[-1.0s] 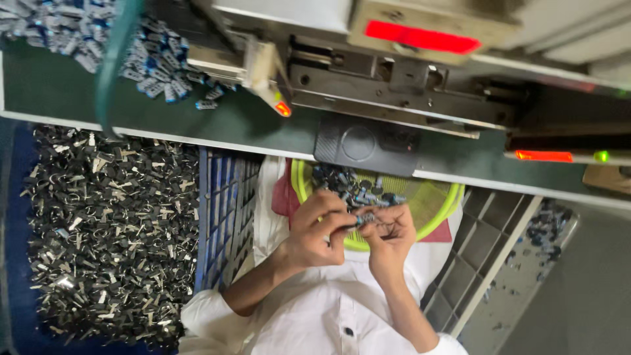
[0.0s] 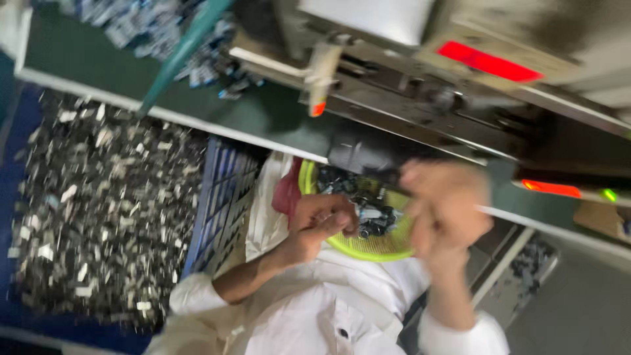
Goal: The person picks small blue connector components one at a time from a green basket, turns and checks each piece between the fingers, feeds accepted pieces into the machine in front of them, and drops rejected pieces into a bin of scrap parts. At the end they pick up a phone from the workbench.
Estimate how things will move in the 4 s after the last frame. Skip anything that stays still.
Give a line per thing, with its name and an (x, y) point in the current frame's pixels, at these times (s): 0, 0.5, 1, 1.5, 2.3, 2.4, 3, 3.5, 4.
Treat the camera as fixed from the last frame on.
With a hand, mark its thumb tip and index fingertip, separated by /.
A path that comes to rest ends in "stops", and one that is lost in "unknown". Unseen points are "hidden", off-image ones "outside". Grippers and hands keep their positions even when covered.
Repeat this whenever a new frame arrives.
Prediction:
small blue connector: hidden (384, 223) (404, 210) (436, 96) hidden hidden hidden hidden hidden
small blue connector: hidden hidden hidden hidden (371, 224) (366, 226) (393, 205) (440, 93) hidden
left hand: (343, 219)/(345, 229) (358, 226)/(364, 219) (273, 228)/(282, 211) (353, 183)/(358, 177) (364, 225)/(361, 216) (360, 229)/(357, 219) (352, 228)/(351, 222) (339, 223)/(339, 226) (350, 228)/(348, 215)
right hand: (406, 190)/(410, 177) (382, 228)/(387, 216) (404, 200)/(423, 200) (452, 97)/(445, 92) (365, 229)/(374, 216) (361, 233)/(370, 220) (390, 208)/(410, 210) (455, 91)/(454, 91) (360, 226)/(365, 220)

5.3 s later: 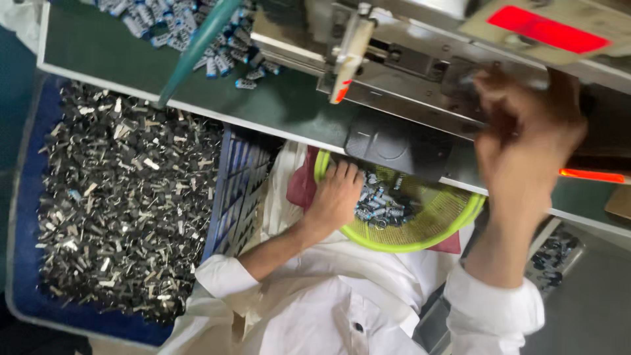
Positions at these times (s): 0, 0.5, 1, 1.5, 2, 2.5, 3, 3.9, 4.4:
black smartphone: (396, 148) (396, 148) (396, 148) (396, 148) (396, 148) (396, 148) (396, 148) (392, 157) (390, 220)
small blue connector: hidden hidden hidden (391, 221) (458, 179) (468, 79) hidden hidden hidden
small blue connector: hidden hidden hidden hidden hidden hidden (381, 220) (483, 78) (460, 76)
left hand: (351, 194)/(357, 177) (362, 222)/(366, 203) (365, 231)/(367, 218) (372, 224)/(376, 215) (352, 213)/(356, 204) (354, 211)/(353, 210) (371, 223)/(370, 209) (385, 177)/(403, 143) (366, 235)/(382, 190)
right hand: (494, 112)/(481, 93) (379, 230)/(392, 210) (378, 238)/(376, 223) (392, 225)/(405, 222) (447, 175)/(471, 181) (478, 117)/(469, 107) (377, 226)/(396, 220) (494, 83)/(499, 81) (472, 83)/(476, 78)

